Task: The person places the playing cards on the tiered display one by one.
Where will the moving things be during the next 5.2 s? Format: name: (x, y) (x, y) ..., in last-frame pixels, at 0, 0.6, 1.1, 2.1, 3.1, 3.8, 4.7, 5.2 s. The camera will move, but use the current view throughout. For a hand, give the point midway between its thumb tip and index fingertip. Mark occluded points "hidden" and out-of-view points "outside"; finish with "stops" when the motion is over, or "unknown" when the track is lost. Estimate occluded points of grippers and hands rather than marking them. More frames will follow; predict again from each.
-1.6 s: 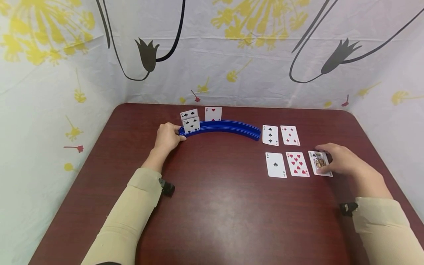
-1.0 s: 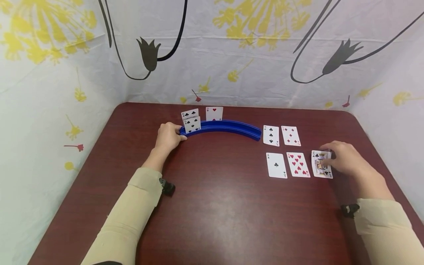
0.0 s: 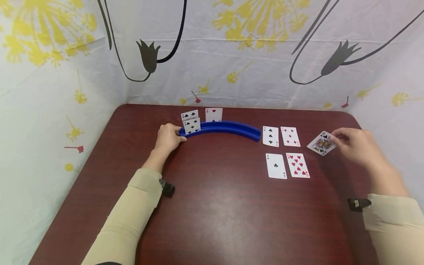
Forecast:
black-suit face playing card: (323, 144) (313, 138) (302, 134) (279, 127) (255, 124) (243, 123) (226, 123) (220, 122)
right hand: (335, 138) (325, 132) (313, 128) (290, 121) (263, 117) (249, 118) (232, 118) (227, 117)

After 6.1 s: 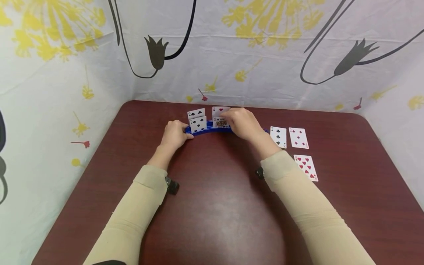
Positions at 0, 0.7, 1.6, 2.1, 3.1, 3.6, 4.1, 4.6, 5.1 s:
right hand: (226, 117) (236, 118) (260, 120) (269, 120) (288, 122) (295, 127) (298, 133) stops

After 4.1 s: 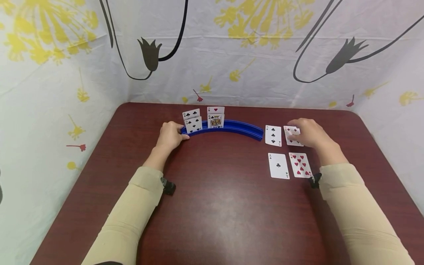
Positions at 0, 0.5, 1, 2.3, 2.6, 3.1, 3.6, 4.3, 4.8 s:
five of diamonds playing card: (293, 136) (293, 135) (293, 135) (296, 132) (297, 128) (293, 126) (285, 122) (272, 118) (263, 118)
right hand: (292, 131) (293, 132) (294, 132) (306, 123) (307, 121) (303, 120) (294, 117) (282, 113) (271, 112)

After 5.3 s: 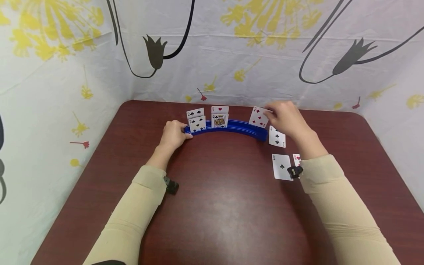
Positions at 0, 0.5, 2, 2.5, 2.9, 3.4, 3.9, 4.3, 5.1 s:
five of diamonds playing card: (260, 117) (252, 114) (244, 115) stops
right hand: (268, 112) (260, 109) (252, 108) (252, 108) (257, 112) (265, 116) (275, 119) (280, 124) (286, 132)

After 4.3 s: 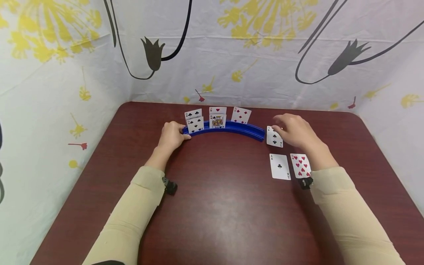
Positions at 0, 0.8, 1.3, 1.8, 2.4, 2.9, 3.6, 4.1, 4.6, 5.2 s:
nine of hearts playing card: (301, 166) (301, 166) (301, 166) (301, 166) (301, 166) (301, 166) (302, 166) (304, 163) (305, 152) (304, 141)
right hand: (277, 124) (283, 132) (288, 138) (293, 147) (298, 157) (302, 164) (302, 164) (305, 159) (309, 144) (311, 136)

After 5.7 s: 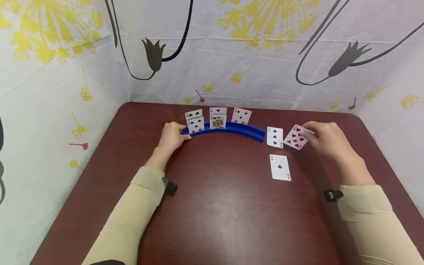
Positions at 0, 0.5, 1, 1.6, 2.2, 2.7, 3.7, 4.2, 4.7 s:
nine of hearts playing card: (298, 137) (292, 135) (287, 134) (280, 132) (274, 130) (268, 129) (256, 126) (252, 125) (250, 126)
right hand: (306, 131) (300, 129) (294, 128) (287, 127) (280, 124) (274, 123) (262, 121) (259, 120) (256, 120)

